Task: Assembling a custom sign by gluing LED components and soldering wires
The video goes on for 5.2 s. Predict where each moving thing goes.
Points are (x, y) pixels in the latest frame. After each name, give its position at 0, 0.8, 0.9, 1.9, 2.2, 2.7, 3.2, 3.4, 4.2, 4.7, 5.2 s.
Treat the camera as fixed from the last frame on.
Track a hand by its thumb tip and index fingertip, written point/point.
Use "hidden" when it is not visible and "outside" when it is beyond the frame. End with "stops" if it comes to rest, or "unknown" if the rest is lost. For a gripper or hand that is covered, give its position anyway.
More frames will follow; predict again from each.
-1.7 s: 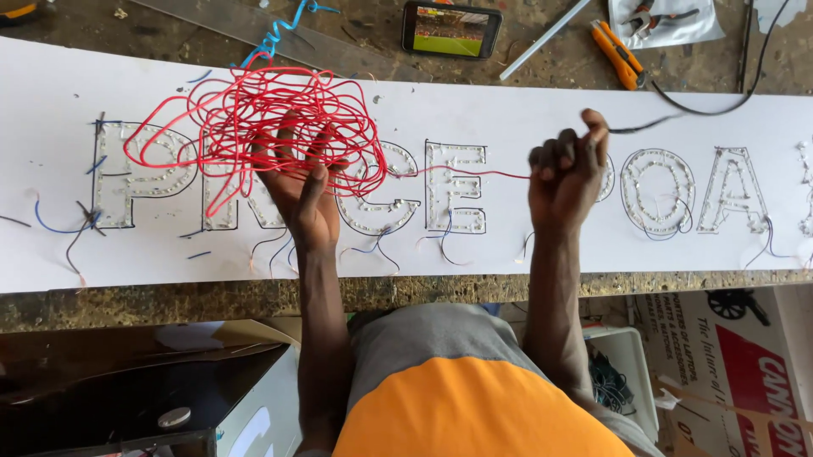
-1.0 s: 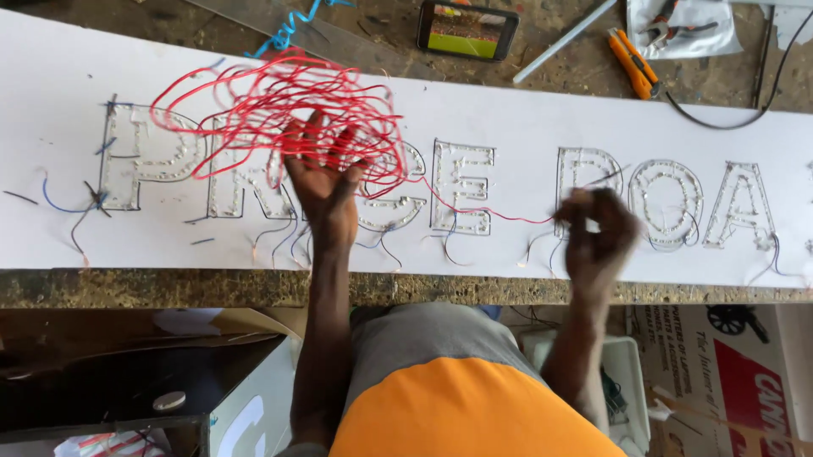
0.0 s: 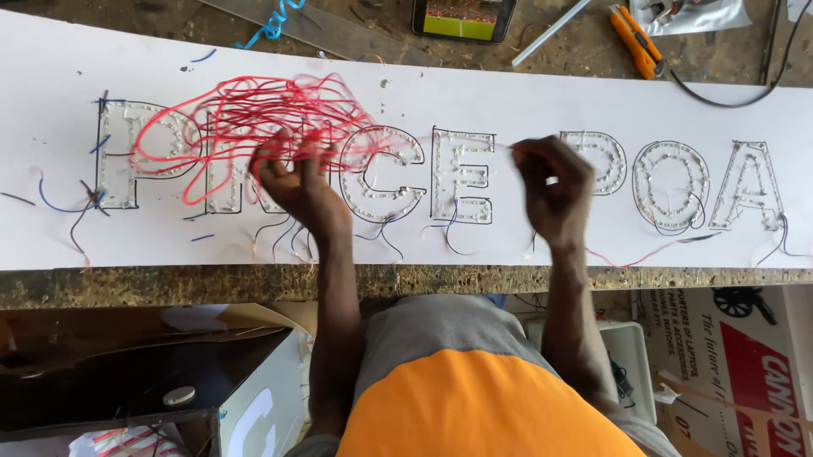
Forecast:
tangled red wire: (269, 129) (316, 140) (319, 150) (153, 160) (250, 141) (267, 137) (275, 133) (271, 128) (283, 128) stops
left hand: (307, 141)/(263, 143) (362, 150)/(323, 147) (368, 147)/(336, 142) (196, 181)/(183, 194) (247, 160)/(232, 168) (260, 149)/(235, 149) (258, 177)/(194, 167) (319, 205)/(302, 196) (419, 182)/(448, 212) (434, 187)/(443, 171) (400, 185)/(402, 180)
right hand: (519, 151)/(514, 152) (454, 172)/(438, 159) (432, 167)/(421, 162) (637, 159)/(632, 143) (565, 206)/(554, 152) (505, 197)/(490, 183) (523, 162)/(515, 160) (522, 159)/(514, 156) (558, 129)/(545, 119) (581, 120)/(571, 112) (562, 165)/(553, 164)

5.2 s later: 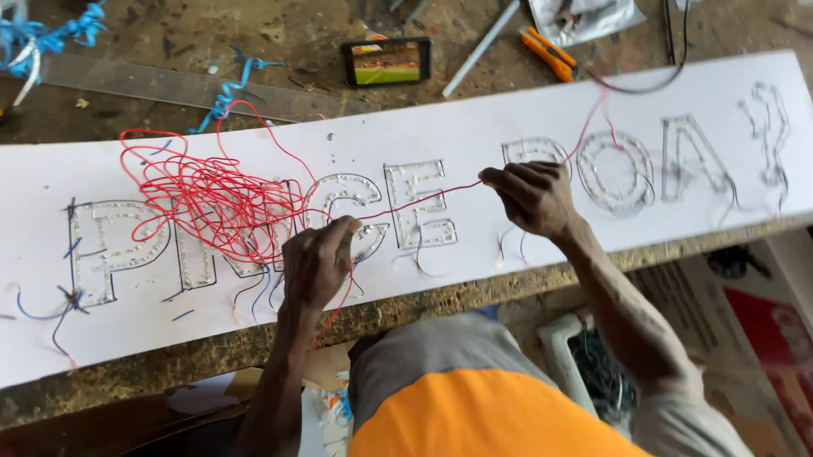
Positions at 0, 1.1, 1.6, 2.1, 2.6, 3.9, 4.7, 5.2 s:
tangled red wire: (222, 203) (212, 192) (216, 195) (205, 198) (224, 199) (216, 194) (285, 184) (282, 193)
left hand: (353, 226)/(354, 221) (257, 197)/(249, 187) (426, 241)/(430, 232) (265, 224)/(272, 216) (427, 223)/(430, 190) (451, 208)/(446, 204) (497, 172)/(491, 181) (575, 166)/(556, 178)
right hand: (488, 176)/(481, 177) (476, 190)/(468, 188) (441, 236)/(445, 237) (512, 188)/(517, 193) (450, 204)/(456, 203) (457, 204)/(444, 187) (752, 78)/(743, 66) (640, 134)/(634, 140)

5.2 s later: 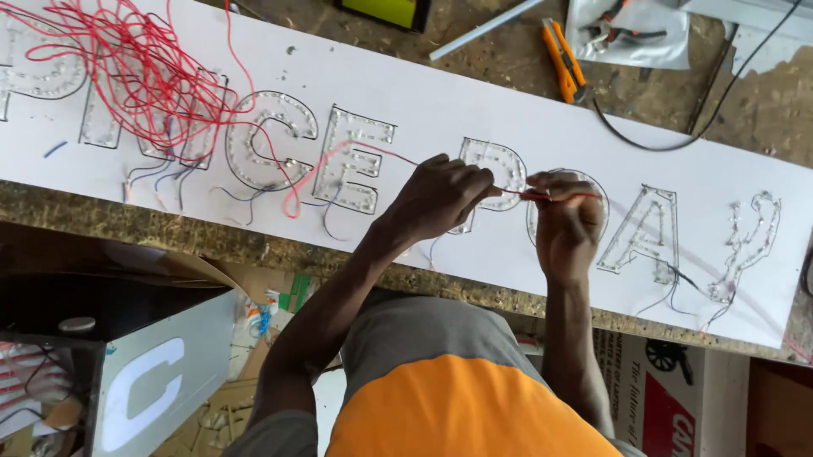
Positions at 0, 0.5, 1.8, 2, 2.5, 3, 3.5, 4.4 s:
tangled red wire: (146, 76) (147, 71) (160, 73) (162, 84) (155, 85) (147, 88) (145, 78) (65, 62)
left hand: (498, 195)/(473, 197) (342, 173)/(334, 178) (230, 111)/(229, 77) (227, 132)/(227, 88) (200, 96)/(201, 91) (109, 77)/(112, 70) (262, 107)/(284, 96) (189, 34)/(188, 50)
right hand: (570, 192)/(560, 194) (734, 195)/(726, 180) (507, 136)/(497, 120) (465, 160)/(450, 170) (274, 150)/(271, 122) (317, 104)/(317, 101) (317, 119)/(320, 121) (411, 161)/(427, 173)

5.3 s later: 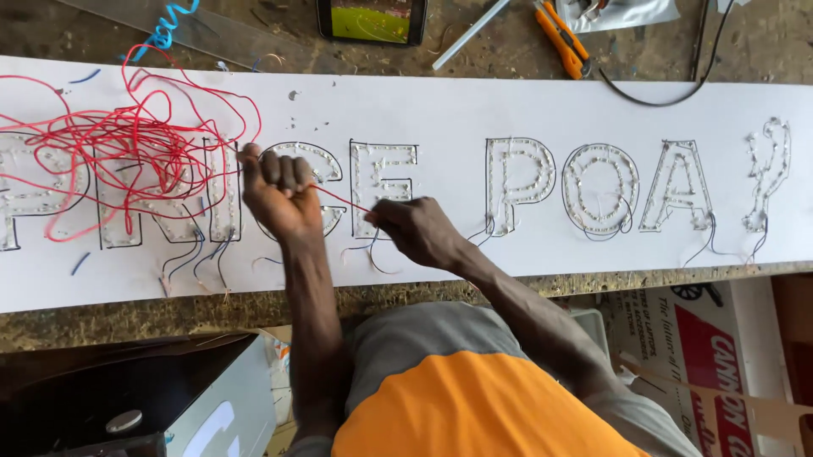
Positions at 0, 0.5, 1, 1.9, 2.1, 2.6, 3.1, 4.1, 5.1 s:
tangled red wire: (133, 152) (124, 171) (133, 155) (194, 177) (198, 181) (81, 171) (242, 136) (197, 133) (73, 194)
left hand: (247, 155)/(257, 150) (156, 151)/(163, 163) (309, 155)/(313, 140) (306, 142)/(308, 136) (274, 146)/(272, 140) (175, 156)/(184, 147) (277, 145)/(279, 155) (202, 138)/(218, 154) (385, 196)/(404, 175)
right hand: (371, 219)/(378, 226) (605, 199)/(591, 206) (379, 201)/(364, 169) (373, 187)/(363, 169) (377, 207)/(367, 206) (484, 173)/(474, 161) (358, 201)/(352, 203) (447, 214)/(441, 232) (420, 210)/(411, 213)

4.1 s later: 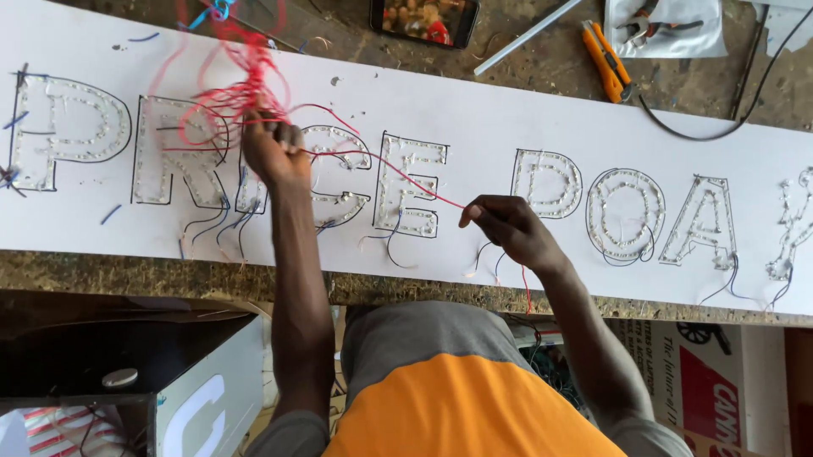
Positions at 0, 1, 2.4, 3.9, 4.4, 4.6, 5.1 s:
tangled red wire: (241, 95) (122, 133) (143, 115) (136, 95) (141, 98) (139, 106) (146, 127)
left hand: (242, 103)/(255, 121) (416, 181)/(435, 165) (235, 136)/(248, 129) (374, 186)/(379, 160) (354, 180)/(365, 173) (286, 157)/(296, 148) (352, 169)/(363, 142)
right hand: (472, 209)/(463, 226) (446, 201)/(437, 203) (561, 220)/(556, 219) (516, 222)/(504, 219) (548, 216)/(532, 214) (649, 217)/(635, 207) (585, 197)/(567, 164)

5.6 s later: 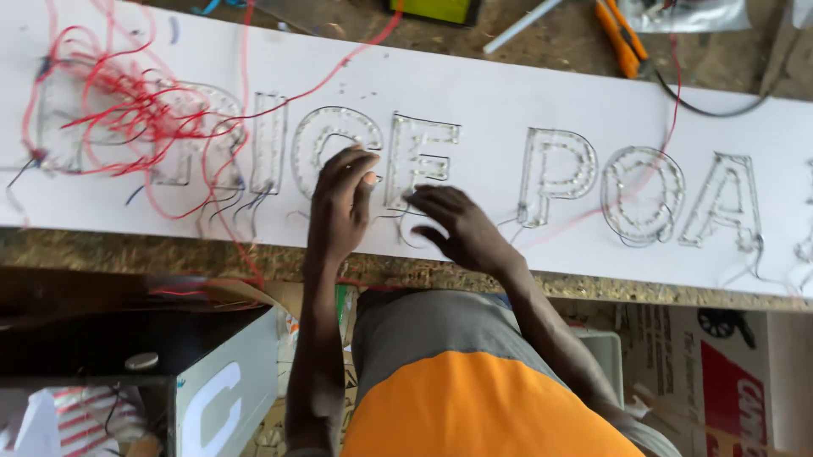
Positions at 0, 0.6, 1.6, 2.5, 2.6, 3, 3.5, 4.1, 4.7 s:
tangled red wire: (137, 112) (143, 133) (162, 140) (119, 125) (138, 120) (213, 118) (293, 125) (331, 120) (325, 117)
left hand: (370, 178)/(378, 160) (236, 243)/(217, 234) (440, 219)/(459, 210) (372, 147)/(391, 144) (373, 147)/(394, 138) (265, 152)/(277, 141) (339, 165)/(352, 152) (332, 161)/(332, 150) (338, 148)/(339, 157)
right hand: (413, 230)/(407, 204) (355, 257)/(341, 216) (453, 220)/(439, 224) (406, 192)/(391, 177) (387, 189)/(371, 171) (497, 131)/(493, 129) (353, 198)/(345, 183) (366, 181)/(367, 186) (362, 181)/(367, 184)

